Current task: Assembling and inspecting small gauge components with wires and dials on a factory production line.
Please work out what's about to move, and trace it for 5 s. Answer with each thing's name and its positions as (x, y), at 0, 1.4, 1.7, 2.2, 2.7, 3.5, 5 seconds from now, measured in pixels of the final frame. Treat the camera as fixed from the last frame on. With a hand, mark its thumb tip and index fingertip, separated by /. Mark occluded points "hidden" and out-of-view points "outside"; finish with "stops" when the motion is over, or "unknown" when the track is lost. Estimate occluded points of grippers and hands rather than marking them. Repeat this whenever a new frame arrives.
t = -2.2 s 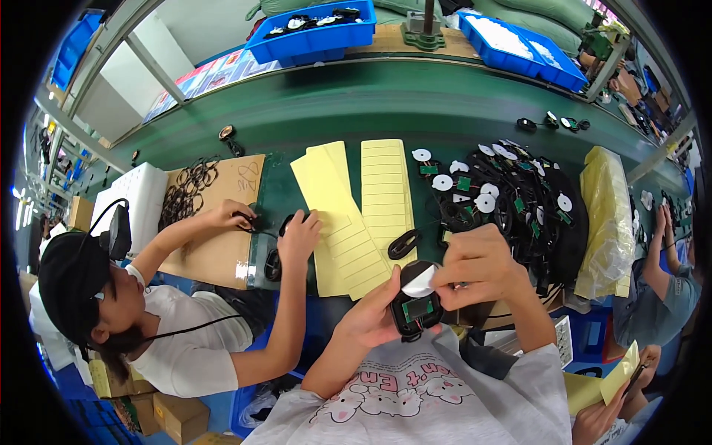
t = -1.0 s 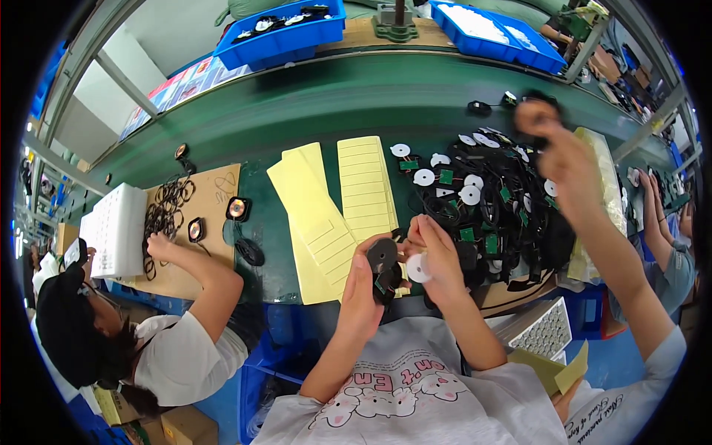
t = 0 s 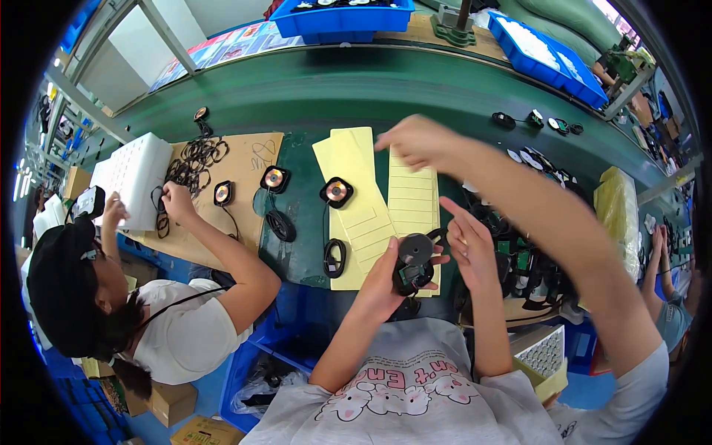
black square coil module with cable: (414, 270) (438, 280) (441, 280) (440, 279) (396, 266) (299, 178) (299, 178)
black square coil module with cable: (505, 188) (505, 188) (505, 188) (505, 188) (505, 188) (504, 185) (353, 302)
round white backing paper: hidden hidden hidden hidden hidden (478, 188) (357, 255)
left hand: (401, 234)/(434, 237) (431, 276)/(441, 246) (435, 272)/(444, 248) (437, 271)/(444, 249) (394, 258)/(391, 241) (374, 154)/(365, 138) (343, 264)/(381, 245)
right hand: (465, 220)/(452, 204) (456, 279)/(464, 280) (458, 279)/(468, 281) (455, 281)/(472, 285) (436, 260)/(451, 260) (494, 193)/(506, 189) (368, 279)/(361, 271)

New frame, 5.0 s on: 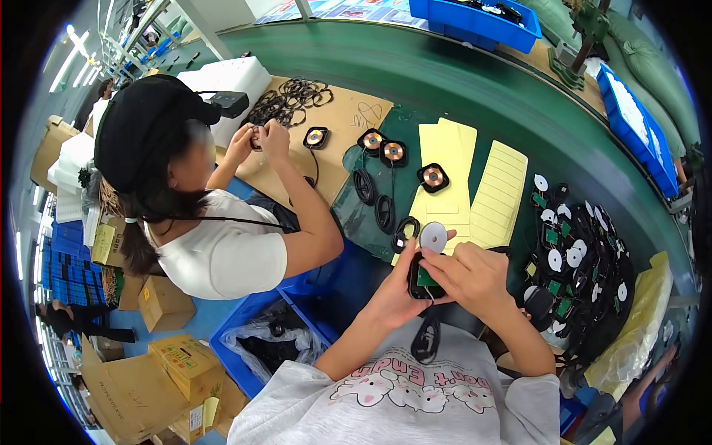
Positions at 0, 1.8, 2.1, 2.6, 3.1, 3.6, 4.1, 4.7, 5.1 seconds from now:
black square coil module with cable: (428, 275) (437, 255) (445, 266) (450, 272) (454, 264) (456, 270) (459, 278) stops
round white backing paper: (433, 237) (486, 264) (491, 272) (487, 282) (474, 306) (476, 301) (506, 275) (504, 273) (511, 261)
left hand: (418, 241)/(454, 237) (424, 217)/(440, 206) (433, 230)/(450, 216) (434, 232)/(454, 222) (434, 238)/(446, 224) (438, 241)/(450, 228) (443, 242)/(457, 233) (442, 246)/(474, 251) (439, 244)/(471, 249)
right hand: (436, 262)/(435, 252) (457, 258)/(457, 254) (454, 274)/(456, 265) (458, 276)/(461, 266) (460, 278)/(462, 273) (464, 281)/(465, 278) (483, 273)/(486, 270) (500, 253)/(501, 254) (509, 243)/(514, 266)

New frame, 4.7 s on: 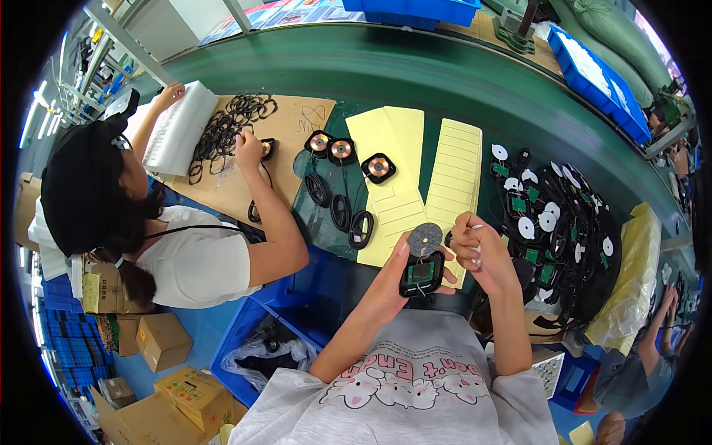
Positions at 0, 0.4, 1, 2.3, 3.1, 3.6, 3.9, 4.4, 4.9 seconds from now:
black square coil module with cable: (422, 273) (419, 271) (422, 268) (433, 261) (434, 259) (439, 260) (441, 265) (441, 264) (425, 256)
round white backing paper: (475, 251) (479, 238) (484, 241) (501, 272) (502, 263) (503, 271) (505, 273) (501, 271) hidden
left hand: (401, 236)/(438, 234) (397, 235)/(435, 234) (405, 237)/(431, 234) (421, 263)/(427, 229) (422, 252)/(432, 228) (427, 254)/(438, 227) (429, 257)/(439, 231) (429, 259)/(438, 232) (419, 248)/(417, 223)
right hand: (466, 232)/(466, 233) (473, 220)/(483, 242) (452, 240)/(447, 236) (459, 273)/(462, 261) (455, 263)/(461, 259) (458, 263)/(464, 257) (458, 266)/(466, 266) (456, 265)/(464, 268) (451, 257)/(452, 262)

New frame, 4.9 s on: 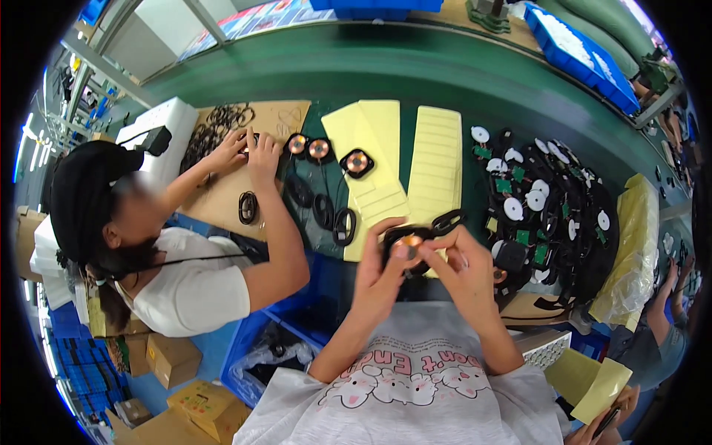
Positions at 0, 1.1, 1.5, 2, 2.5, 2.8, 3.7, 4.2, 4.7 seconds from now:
black square coil module with cable: (408, 248) (329, 139) stops
black square coil module with cable: hidden (474, 249) (402, 291) (400, 295) (394, 294) (369, 283) (385, 242) (382, 241) (377, 271)
yellow adhesive strip sheet: (372, 187) (372, 187) (372, 187) (372, 187) (372, 187) (372, 187) (396, 198) (391, 202) (391, 202)
round white backing paper: hidden (501, 234) (404, 263) (397, 269) (395, 270) (433, 236) (430, 214) (429, 204) (423, 265)
small yellow adhesive pad: hidden hidden hidden hidden hidden hidden hidden (420, 199) (379, 273)
left hand: (399, 241)/(396, 216) (475, 259)/(488, 241) (393, 266)/(426, 260) (380, 261)/(419, 260) (366, 261)/(405, 259) (348, 254)/(383, 245) (375, 213)/(397, 208) (363, 214)/(391, 209) (352, 234)/(394, 227)
right hand: (434, 247)/(436, 252) (500, 222)/(504, 223) (428, 245)/(416, 244) (410, 259)/(400, 255) (405, 270)/(401, 267) (424, 221)/(424, 226) (405, 204)/(405, 194) (412, 209)/(413, 206) (392, 272)/(392, 268)

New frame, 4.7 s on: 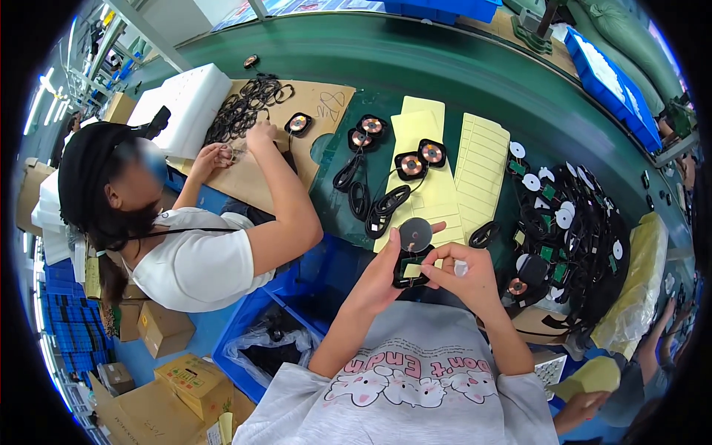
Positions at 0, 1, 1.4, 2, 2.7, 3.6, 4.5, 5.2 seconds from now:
black square coil module with cable: (413, 267) (422, 269) (425, 261) (431, 264) (435, 272) (457, 272) (461, 277) (462, 276)
small yellow adhesive pad: (413, 270) (424, 274) (426, 261) (436, 264) hidden hidden hidden hidden
left hand: (394, 224)/(434, 224) (402, 224)/(441, 225) (407, 220)/(439, 222) (411, 227)/(437, 224) (418, 233)/(447, 232) (464, 288)/(465, 240) (460, 276)/(470, 247) (465, 273)/(476, 250)
right hand: (427, 271)/(427, 266) (438, 277)/(440, 271) (443, 265)/(444, 258) (447, 269)/(449, 264) (477, 242)/(482, 238) (490, 283)/(494, 276) (482, 280)/(488, 282) (484, 283)/(491, 285)

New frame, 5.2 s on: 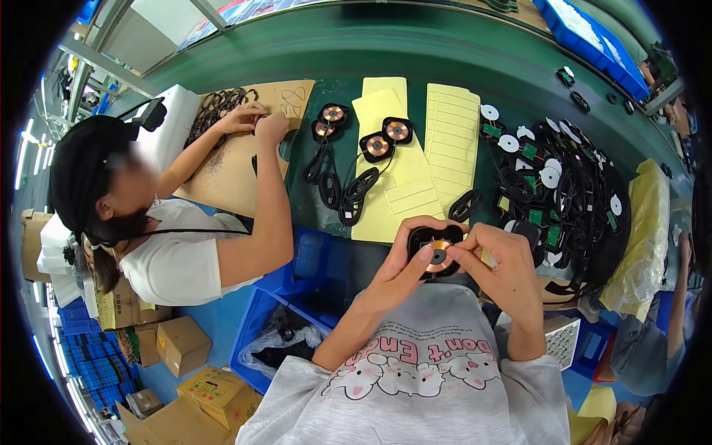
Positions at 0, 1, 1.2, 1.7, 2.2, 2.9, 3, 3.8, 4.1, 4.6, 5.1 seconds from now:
black square coil module with cable: (435, 251) (368, 183) (338, 114) (365, 117) stops
black square coil module with cable: (565, 77) (565, 77) (565, 77) (558, 39) (469, 119) (433, 262) (434, 261) (387, 248) (392, 241) (387, 224) (360, 200)
round white backing paper: hidden (562, 51) (562, 51) (552, 42) (430, 100) (442, 231) (442, 240) hidden hidden hidden hidden
left hand: (434, 247)/(444, 222) (372, 184)/(365, 151) (336, 122)/(330, 103) (412, 136)/(408, 125) (388, 131)/(435, 137) (388, 201)/(436, 204) (387, 198)/(435, 202) (325, 209)/(371, 212) (325, 208)/(370, 209) (327, 198)/(370, 200) (310, 185)/(349, 184)
right hand: (458, 256)/(467, 257) (438, 236)/(448, 239) (509, 104)/(515, 100) (532, 70)/(537, 74) (459, 262)/(470, 253) (439, 234)/(437, 232) (446, 244)/(444, 241) (525, 232)/(529, 224) (508, 212)/(509, 203) (497, 221)/(493, 214) (505, 274)/(499, 268)

